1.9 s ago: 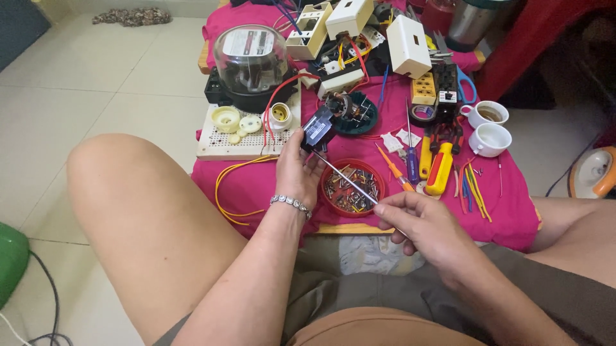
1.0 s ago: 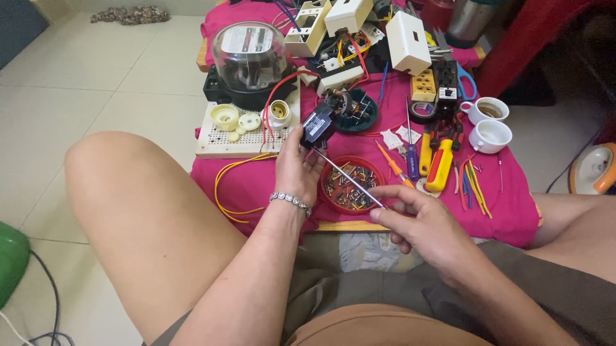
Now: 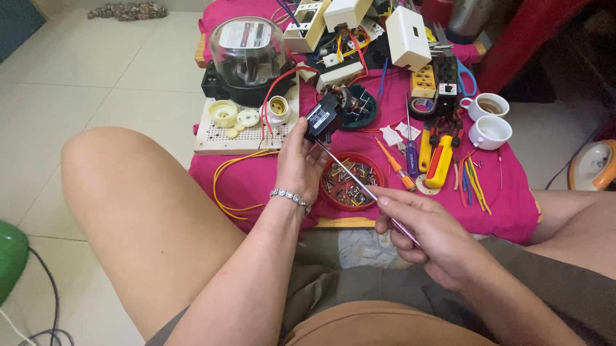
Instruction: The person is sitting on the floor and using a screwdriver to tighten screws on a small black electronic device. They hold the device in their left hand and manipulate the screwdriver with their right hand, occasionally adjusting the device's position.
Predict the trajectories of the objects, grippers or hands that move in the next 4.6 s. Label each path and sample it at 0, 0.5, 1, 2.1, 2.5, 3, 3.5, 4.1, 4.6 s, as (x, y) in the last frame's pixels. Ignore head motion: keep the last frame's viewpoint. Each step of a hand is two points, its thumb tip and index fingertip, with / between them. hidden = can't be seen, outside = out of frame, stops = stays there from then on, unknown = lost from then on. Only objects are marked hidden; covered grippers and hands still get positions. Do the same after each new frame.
long red-handled screwdriver: (374, 197) (371, 189) (374, 189) (401, 146) (392, 126) (429, 97) (462, 60) (411, 51) (397, 37)
small black circuit breaker: (323, 119) (320, 115) (324, 116) (322, 111) (375, 122) (401, 110) (430, 79) (390, 65) (382, 72)
left hand: (299, 122)/(311, 119) (297, 119)/(310, 119) (302, 119)/(312, 117) (302, 112)/(322, 121) (364, 131)/(354, 112) (348, 122)/(341, 100) (326, 115)/(326, 100) (320, 105)/(319, 93) (318, 103)/(317, 92)
right hand: (385, 201)/(364, 192) (397, 195)/(372, 191) (399, 192)/(365, 186) (379, 163)/(373, 155) (368, 130)/(370, 132) (402, 106)/(408, 110) (431, 77)/(443, 74) (388, 62)/(407, 52) (382, 50)/(393, 21)

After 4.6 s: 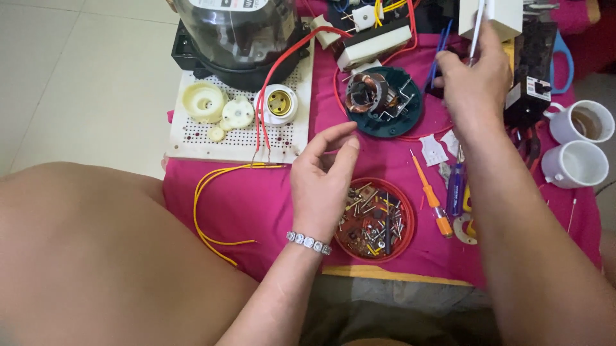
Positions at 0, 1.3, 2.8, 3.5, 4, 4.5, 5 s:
long red-handled screwdriver: (475, 43) (481, 24) (456, 246) (432, 267) (447, 297) (425, 322) (441, 310)
small black circuit breaker: (438, 79) (428, 121) stops
black circuit breaker with blue and yellow wires: hidden hidden (387, 190) (335, 225) (316, 195) (335, 204) (350, 217)
white plastic cover box with slot: (491, 16) (447, 13) (497, 162) stops
short yellow wire: hidden hidden (360, 142) (278, 186) (243, 195) (263, 206) (296, 160)
left hand: (354, 147)/(354, 128) (355, 151)/(356, 134) (349, 192)/(364, 187) (312, 205)/(318, 195) (311, 199)/(296, 188) (318, 212)/(326, 199) (339, 202)/(340, 196)
right hand: (449, 60)/(474, 18) (446, 38)/(446, 45) (416, 260)/(416, 268) (405, 294)/(401, 287) outside/(445, 300) outside/(420, 308) outside/(438, 316)

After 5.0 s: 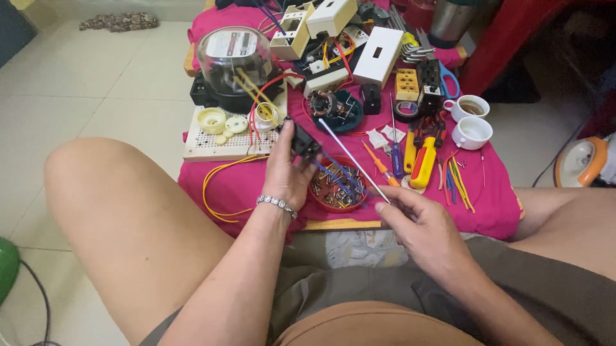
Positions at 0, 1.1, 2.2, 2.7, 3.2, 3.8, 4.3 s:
long red-handled screwdriver: (373, 185) (393, 182) (364, 204) (370, 201) (368, 198) (377, 202) (378, 199)
black circuit breaker with blue and yellow wires: (302, 140) (326, 130) (311, 149) (312, 145) (312, 148) (314, 150) (315, 154)
short yellow wire: (254, 97) (367, 105) (349, 139) (354, 130) (354, 133) (351, 139) (351, 140)
left hand: (288, 121)/(294, 131) (350, 141)/(329, 121) (321, 167)/(313, 143) (324, 164)/(314, 138) (323, 165)/(313, 142) stops
right hand: (383, 209)/(374, 193) (407, 203)/(400, 184) (373, 219)/(361, 204) (375, 217)/(368, 201) (375, 224)/(375, 196) (382, 226)/(380, 202) (389, 225)/(382, 199)

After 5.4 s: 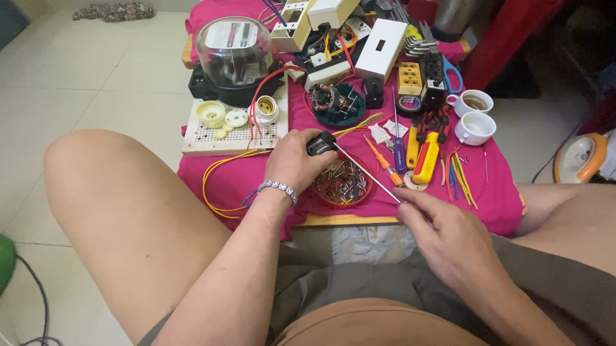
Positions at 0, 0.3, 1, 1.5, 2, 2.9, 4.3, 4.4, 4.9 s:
long red-handled screwdriver: (390, 193) (393, 192) (393, 192) (390, 193) (393, 188) (399, 137) (473, 141) (476, 141) (387, 163)
black circuit breaker with blue and yellow wires: (321, 144) (322, 145) (324, 145) (325, 145) (326, 146) (347, 160) (327, 145) (326, 144) (320, 135)
short yellow wire: (358, 126) (360, 127) (364, 125) (363, 125) (364, 126) (382, 158) (461, 181) stops
left hand: (333, 158)/(320, 138) (333, 158)/(320, 139) (335, 158)/(321, 137) (335, 157)/(324, 137) (336, 159)/(325, 138) (349, 178)/(355, 144) (336, 159)/(328, 133) (335, 158)/(328, 134) (331, 148)/(317, 124)
right hand: (405, 212)/(399, 198) (406, 207)/(404, 189) (404, 215)/(402, 192) (398, 220)/(396, 192) (401, 211)/(405, 190) (406, 166)/(406, 154) (463, 167)/(480, 169) (467, 167)/(480, 170) (406, 190)/(398, 173)

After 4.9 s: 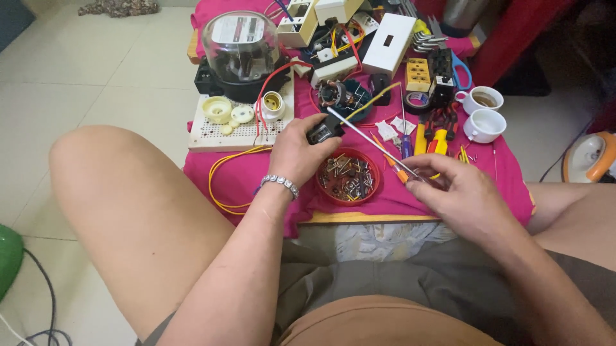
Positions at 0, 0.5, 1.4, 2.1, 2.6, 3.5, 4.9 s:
long red-handled screwdriver: (394, 159) (394, 171) (396, 172) (395, 180) (391, 174) (392, 169) (387, 181)
right hand: (413, 186)/(405, 169) (411, 193)/(400, 173) (413, 195)/(400, 172) (417, 181)/(394, 180) (402, 198)/(393, 176) (404, 187)/(396, 169) (399, 192)/(396, 189)

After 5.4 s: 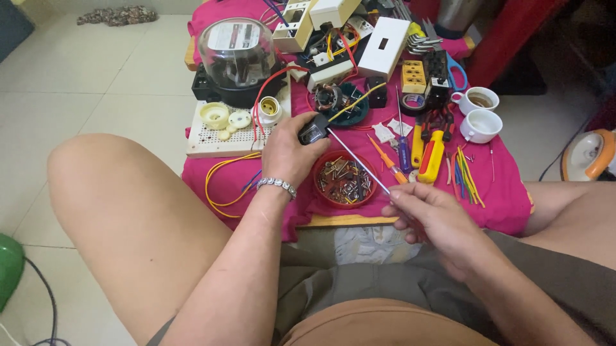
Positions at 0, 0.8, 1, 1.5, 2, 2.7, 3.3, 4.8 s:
right hand: (396, 191)/(388, 193) (396, 190)/(386, 207) (390, 199)/(388, 194) (387, 201)/(383, 194) (383, 207)/(382, 192) (393, 198)/(385, 195) (404, 194)/(390, 197) (384, 201)/(365, 180)

